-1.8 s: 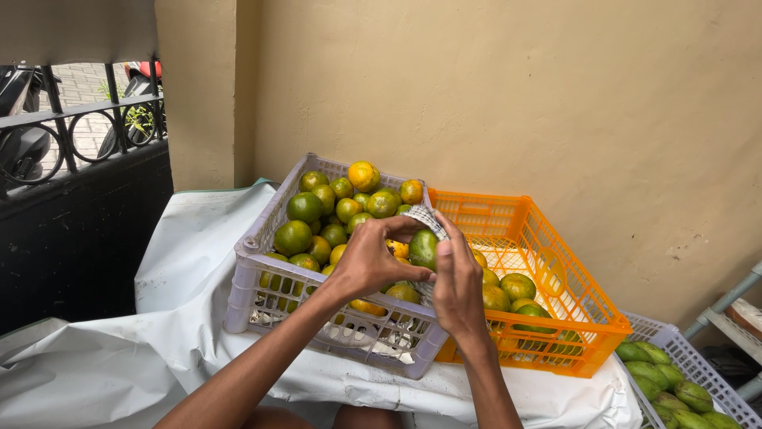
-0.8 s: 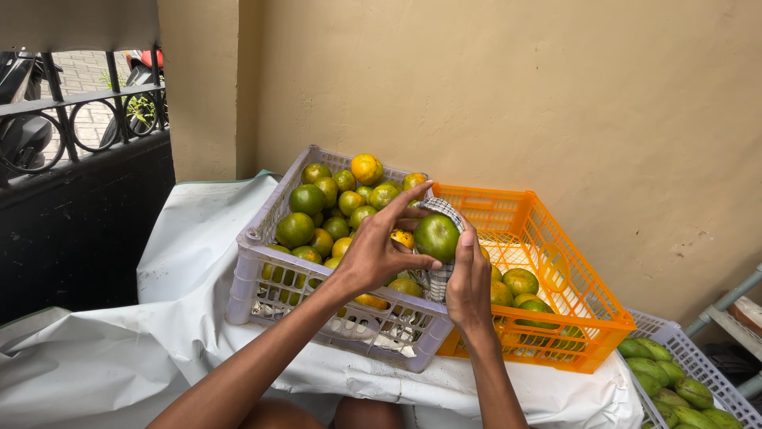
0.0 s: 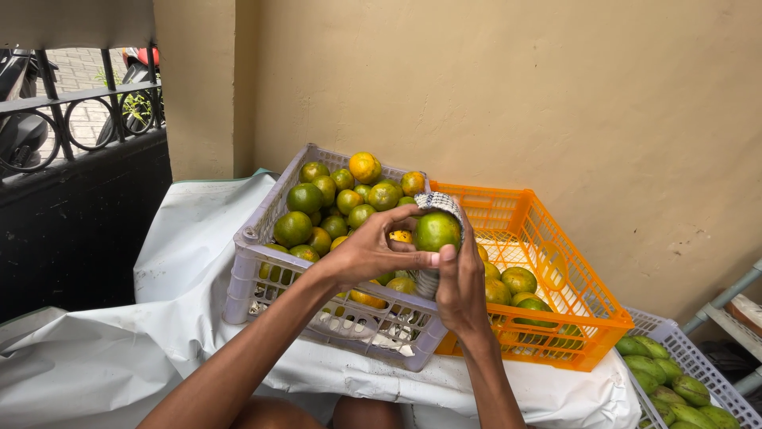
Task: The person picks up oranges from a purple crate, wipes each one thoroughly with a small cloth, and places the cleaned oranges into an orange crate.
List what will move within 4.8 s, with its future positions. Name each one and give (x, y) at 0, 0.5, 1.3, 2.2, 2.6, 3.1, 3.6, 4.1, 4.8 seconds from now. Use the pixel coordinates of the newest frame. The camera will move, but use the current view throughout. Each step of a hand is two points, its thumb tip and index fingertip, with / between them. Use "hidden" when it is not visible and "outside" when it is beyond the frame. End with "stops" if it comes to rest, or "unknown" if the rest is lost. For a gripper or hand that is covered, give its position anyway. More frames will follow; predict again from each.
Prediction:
green-yellow orange: (437, 234) (431, 234) (426, 237) (433, 230) (435, 242) (435, 234) (427, 222) (418, 213) (430, 239)
small checkered cloth: (442, 205) (432, 204) (436, 210) (444, 205) (438, 214) (443, 209) (441, 219) (436, 219) (428, 214)
left hand: (436, 259)/(430, 212) (434, 263)/(426, 215) (431, 263)/(424, 208) (440, 254)/(432, 212) (437, 264)/(429, 223) (437, 263)/(431, 211) (438, 238)/(421, 201) (430, 215)/(417, 200) (432, 239)/(417, 221)
right hand: (446, 247)/(456, 200) (454, 252)/(443, 203) (441, 246)/(442, 201) (458, 241)/(457, 200) (449, 252)/(448, 202) (453, 242)/(452, 201) (438, 253)/(449, 203) (430, 263)/(445, 206) (432, 260)/(453, 203)

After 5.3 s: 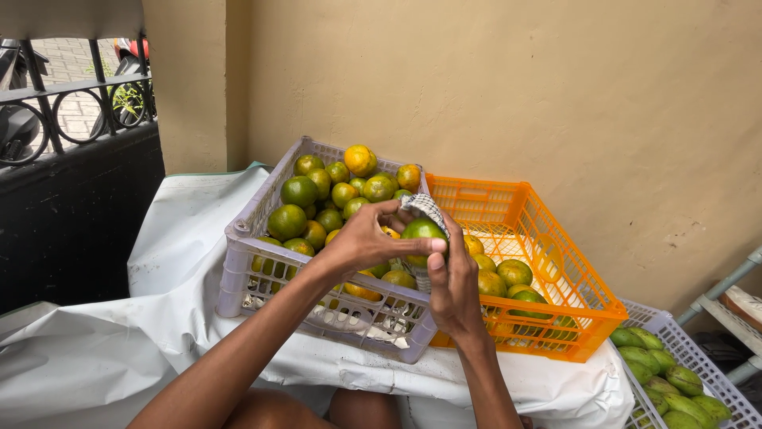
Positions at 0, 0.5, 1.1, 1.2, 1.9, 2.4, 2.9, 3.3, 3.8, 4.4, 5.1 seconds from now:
green-yellow orange: (424, 241) (421, 237) (402, 221) (421, 241) (408, 208) (411, 228) (424, 237) (428, 246) (435, 253) (413, 211) (423, 238)
small checkered cloth: (426, 210) (434, 213) (414, 211) (424, 217) (425, 216) (422, 222) (437, 224) (428, 220) (431, 233) (431, 215) (440, 226)
left hand: (438, 243)/(415, 219) (430, 265)/(419, 212) (413, 234)/(385, 159) (432, 261)/(413, 174) (429, 217)/(403, 184) (428, 244)/(420, 197) (437, 249)/(424, 214) (434, 263)/(423, 213) (438, 271)/(424, 234) (427, 235)/(409, 198) (435, 265)/(422, 218)
right hand: (436, 259)/(440, 206) (441, 250)/(433, 212) (411, 258)/(417, 200) (432, 244)/(433, 200) (423, 261)/(435, 200) (422, 252)/(442, 201) (441, 249)/(460, 202) (434, 256)/(444, 204) (463, 251)/(447, 209) (429, 264)/(441, 209) (434, 254)/(448, 207)

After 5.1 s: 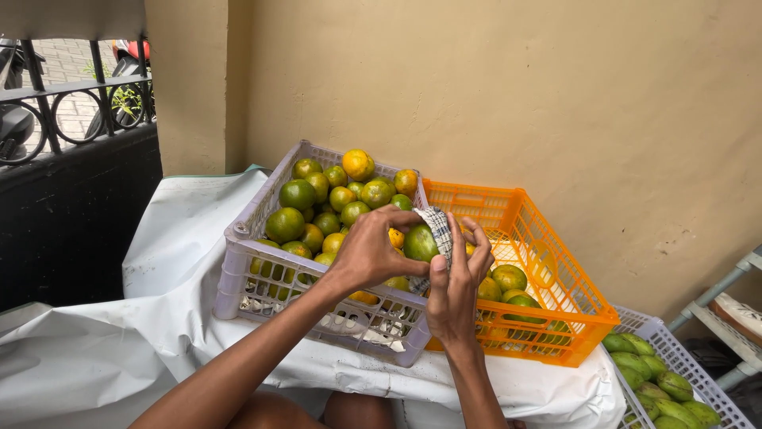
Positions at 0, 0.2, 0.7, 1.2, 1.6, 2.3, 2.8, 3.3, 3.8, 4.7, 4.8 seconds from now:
green-yellow orange: (421, 242) (401, 222) (401, 232) (422, 245) (423, 251) (414, 226) (432, 244) (434, 232) (430, 224) (428, 228) (433, 238)
small checkered cloth: (438, 230) (418, 217) (416, 220) (433, 225) (432, 226) (435, 221) (449, 227) (454, 228) (453, 236) (453, 229) (452, 229)
left hand: (433, 268)/(421, 222) (418, 246)/(396, 201) (421, 255)/(405, 210) (428, 269)/(422, 220) (431, 273)/(425, 219) (428, 252)/(414, 207) (437, 274)/(434, 217) (437, 260)/(432, 209) (435, 253)/(431, 197) (430, 254)/(425, 198) (431, 264)/(428, 203)
right hand: (432, 258)/(447, 211) (409, 285)/(425, 216) (406, 272)/(417, 217) (433, 256)/(440, 211) (422, 263)/(439, 210) (418, 272)/(439, 211) (442, 260)/(454, 217) (450, 261)/(454, 218) (442, 267)/(456, 222) (431, 264)/(444, 221) (431, 262)/(441, 223)

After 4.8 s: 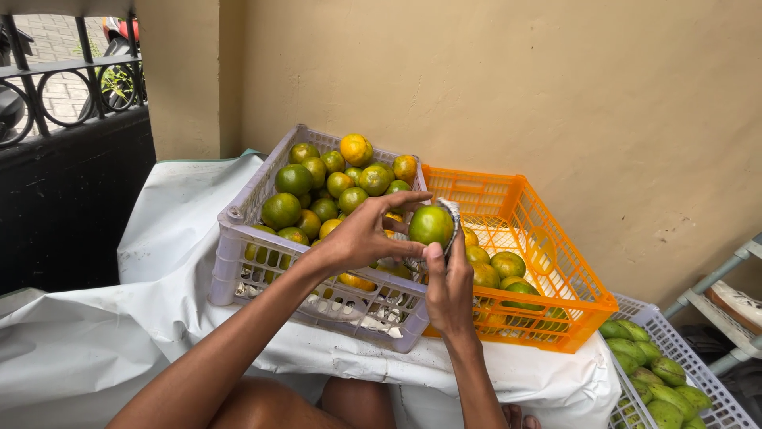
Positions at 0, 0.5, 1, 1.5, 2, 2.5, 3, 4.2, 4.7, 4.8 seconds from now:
green-yellow orange: (431, 228) (424, 223) (411, 216) (425, 221) (425, 234) (432, 245) (432, 230) (394, 194) (425, 210) (434, 226)
small checkered cloth: (451, 218) (448, 222) (437, 218) (451, 224) (450, 219) (449, 222) (454, 223) (425, 193) (450, 212) (453, 210)
left hand: (429, 254)/(426, 192) (429, 247)/(424, 193) (428, 243)/(416, 191) (429, 253)/(426, 193) (426, 263)/(424, 206) (431, 274)/(438, 217) (433, 257)/(429, 207) (411, 220)/(388, 176) (433, 240)/(420, 184) (438, 260)/(435, 198)
right hand: (429, 251)/(440, 212) (427, 256)/(447, 211) (413, 267)/(427, 220) (433, 266)/(453, 216) (434, 262)/(446, 218) (437, 255)/(451, 214) (435, 261)/(455, 214) (393, 240)/(410, 190) (446, 226)/(450, 195) (459, 223)/(443, 200)

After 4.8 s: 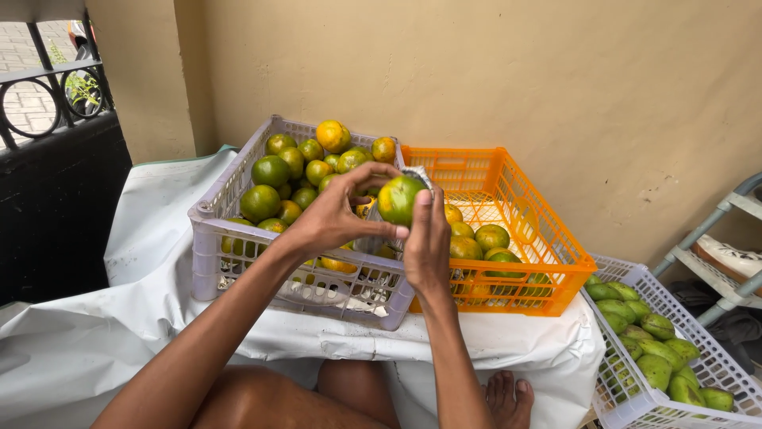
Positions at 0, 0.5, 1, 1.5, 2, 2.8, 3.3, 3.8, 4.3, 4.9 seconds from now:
green-yellow orange: (402, 200) (407, 197) (405, 206) (390, 192) (387, 201) (361, 184) (365, 183) (365, 187) (377, 179) (381, 195)
small checkered cloth: (419, 182) (400, 234) (389, 231) (406, 225) (400, 178) (376, 171) (387, 176) (382, 181) (404, 184) (400, 177)
left hand: (408, 234)/(401, 172) (412, 229)/(405, 168) (403, 239)/(407, 176) (393, 223)/(386, 164) (385, 227)/(388, 170) (378, 215)/(364, 156) (377, 208)/(364, 155) (377, 214)/(366, 160) (386, 206)/(364, 154) (394, 222)/(380, 166)
right hand: (424, 194)/(411, 173) (468, 197)/(413, 177) (473, 188)/(401, 195) (453, 202)/(423, 188) (399, 199)/(404, 170) (353, 218)/(368, 175) (358, 220)/(380, 174) (358, 220)/(372, 181) (379, 223)/(402, 180) (364, 227)/(393, 174)

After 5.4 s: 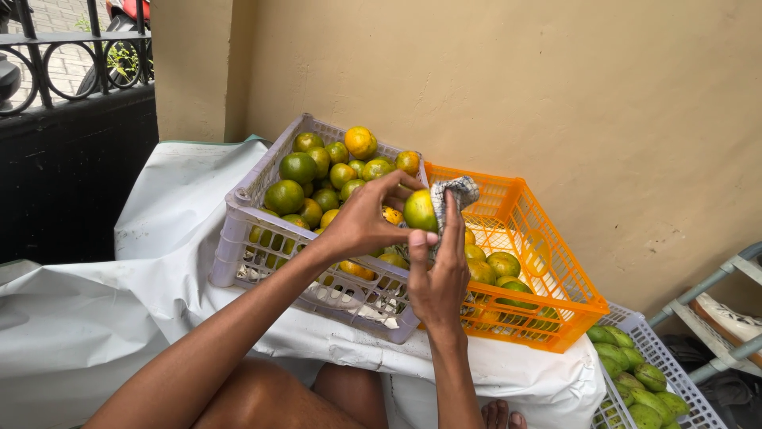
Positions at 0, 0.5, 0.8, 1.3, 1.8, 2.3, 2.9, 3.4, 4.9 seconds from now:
green-yellow orange: (421, 211) (423, 220) (414, 210) (415, 221) (418, 231) (419, 233) (426, 211) (412, 208) (415, 212)
small checkered cloth: (451, 197) (446, 203) (443, 198) (439, 203) (440, 204) (435, 208) (448, 203) (434, 201) (441, 204)
left hand: (430, 235)/(424, 186) (427, 241)/(429, 188) (422, 237)/(422, 179) (427, 243)/(425, 189) (421, 257)/(421, 202) (420, 258)/(424, 206) (430, 239)/(429, 188) (419, 230)/(413, 186) (425, 235)/(424, 185)
right hand: (415, 236)/(448, 193) (424, 234)/(451, 191) (402, 238)/(442, 191) (427, 229)/(446, 186) (435, 230)/(439, 193) (439, 226)/(435, 194) (453, 232)/(452, 197) (430, 233)/(435, 196) (418, 234)/(451, 192)

